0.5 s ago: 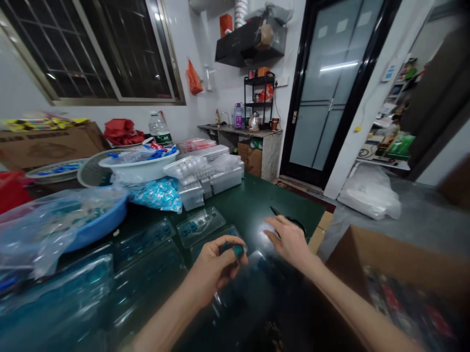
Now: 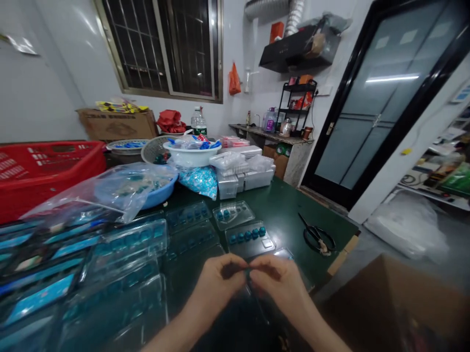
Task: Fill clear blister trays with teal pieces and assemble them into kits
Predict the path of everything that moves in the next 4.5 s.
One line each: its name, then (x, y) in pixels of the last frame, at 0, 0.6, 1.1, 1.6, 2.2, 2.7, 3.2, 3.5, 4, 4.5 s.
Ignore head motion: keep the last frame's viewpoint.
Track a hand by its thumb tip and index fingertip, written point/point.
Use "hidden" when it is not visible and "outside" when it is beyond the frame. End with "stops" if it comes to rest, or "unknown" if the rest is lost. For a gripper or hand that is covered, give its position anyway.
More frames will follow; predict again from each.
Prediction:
small teal piece: (248, 269) (235, 209) (231, 211) stops
small teal piece: hidden hidden hidden (162, 270) (182, 286) (194, 302) (186, 312) (185, 313) (197, 296) (205, 288)
left hand: (248, 274)/(249, 270) (151, 268)/(169, 259) (152, 267)/(161, 262) (155, 270)/(168, 258) (179, 283)/(188, 274) (190, 310)/(197, 302) (185, 318)/(181, 317) (183, 313)/(181, 317) (177, 277)/(185, 286) (205, 292)/(207, 283)
right hand: (252, 273)/(252, 267) (232, 207)/(234, 206) (230, 211)/(232, 209) (227, 213)/(228, 208) (195, 290)/(179, 285) (208, 306)/(200, 302) (196, 325)/(180, 311) (194, 318)/(187, 315) (204, 297)/(205, 304) (209, 290)/(208, 295)

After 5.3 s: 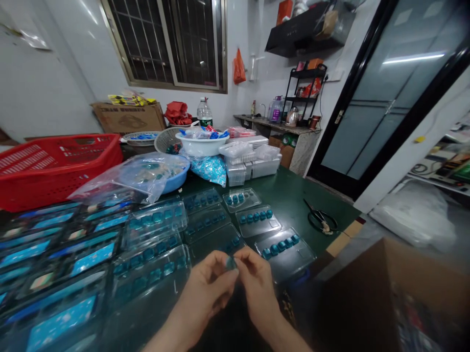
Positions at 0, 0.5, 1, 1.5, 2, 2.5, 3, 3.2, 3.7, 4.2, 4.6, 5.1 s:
black scissors: (319, 219) (319, 219) (319, 219) (319, 219) (319, 216) (338, 248) (336, 257) (336, 256) (335, 253) (335, 251) (328, 234) (321, 242)
small teal piece: (231, 263) (221, 268) (225, 277) (246, 259) (291, 223) (313, 215) (321, 221) (322, 221) (318, 220) (316, 217) (309, 215) (305, 214)
left hand: (238, 267)/(231, 270) (225, 268)/(218, 281) (226, 278)/(224, 280) (245, 256)/(238, 270) (291, 229)/(284, 232) (308, 224)/(305, 222) (311, 228)/(310, 228) (312, 229)/(312, 229) (308, 230)/(309, 228) (307, 227)/(308, 226) (302, 225)/(301, 222) (297, 224)/(296, 222)
right hand: (237, 261)/(235, 268) (232, 269)/(230, 278) (234, 274)/(235, 280) (279, 238)/(276, 240) (317, 209)/(319, 208) (332, 253)/(328, 237) (329, 267)/(326, 243) (329, 264)/(323, 240) (333, 256)/(327, 248) (331, 250)/(331, 248) (323, 237)/(318, 225) (317, 254)/(309, 231)

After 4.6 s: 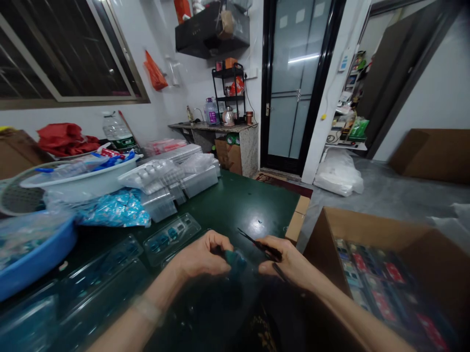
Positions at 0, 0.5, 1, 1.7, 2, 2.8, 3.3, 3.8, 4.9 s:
black scissors: (270, 253) (265, 270) (267, 274) (266, 227) stops
small teal piece: (231, 257) (222, 261) (226, 262) (184, 275) (153, 325) (178, 230) (170, 235) (160, 243) (160, 243)
left hand: (230, 270)/(231, 262) (220, 275)/(223, 267) (226, 276)/(228, 264) (184, 272)/(181, 291) (150, 313)/(156, 335) outside outside outside outside
right hand: (259, 272)/(254, 253) (252, 310)/(244, 269) (258, 301)/(254, 288) (226, 251)/(224, 235) (166, 325)/(156, 321) (176, 232)/(179, 227) (138, 260)/(139, 253) outside (148, 278)/(146, 274)

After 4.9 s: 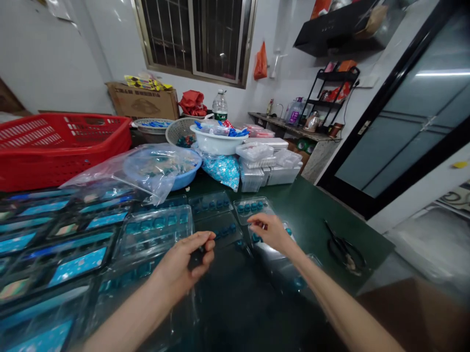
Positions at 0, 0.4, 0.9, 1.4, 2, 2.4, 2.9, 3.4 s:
small teal piece: (198, 253) (196, 265) (228, 259) (232, 272) (270, 200) (266, 202) (262, 204) (259, 204)
left hand: (210, 235)/(214, 237) (210, 248)/(211, 250) (227, 259)/(230, 254) (230, 265)/(230, 282) (230, 250)/(232, 247) (199, 251)/(201, 246) (199, 251)/(204, 253) (220, 261)/(222, 259)
right hand: (251, 226)/(247, 223) (239, 247)/(236, 243) (232, 263)/(231, 263) (235, 268)/(232, 270) (270, 204)/(268, 201) (264, 202)/(265, 199) stops

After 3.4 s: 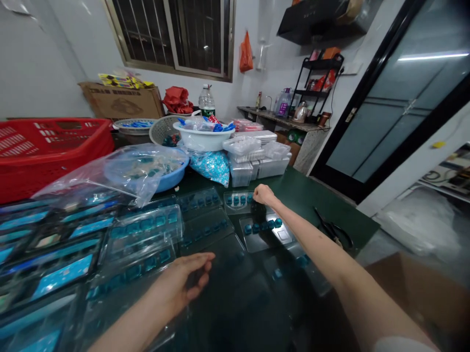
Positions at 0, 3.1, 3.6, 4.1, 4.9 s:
black scissors: (333, 231) (197, 188) hidden hidden hidden
right hand: (253, 198)/(255, 194) (189, 185)/(193, 183) (146, 217)/(150, 213) outside outside

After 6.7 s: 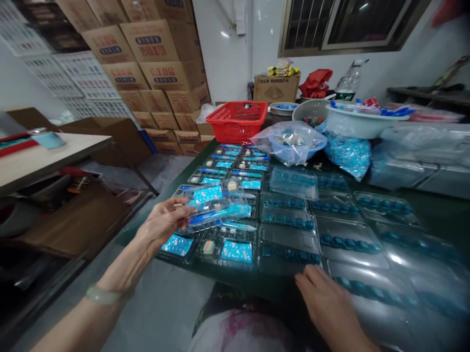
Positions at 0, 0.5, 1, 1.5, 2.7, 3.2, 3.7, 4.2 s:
clear kit tray with blue pen, card and eraser: (217, 204) (227, 223) stops
clear blister tray with teal pieces: (289, 260) (288, 265) (284, 260) (289, 230) (183, 225) (178, 221) (206, 227) (224, 219)
left hand: (197, 209)/(193, 202) (205, 217)/(204, 210) (206, 217)/(203, 210) (282, 267)/(281, 255) (135, 225)/(176, 205) (122, 228)/(171, 197) (153, 216)/(197, 197) (194, 215)/(199, 229)
right hand: (306, 281)/(299, 285) (315, 269)/(307, 266) (309, 255)/(307, 263) (310, 246)/(309, 252) (254, 257)/(247, 245) (250, 253)/(245, 236) (241, 257)/(230, 236) (244, 232)/(245, 227)

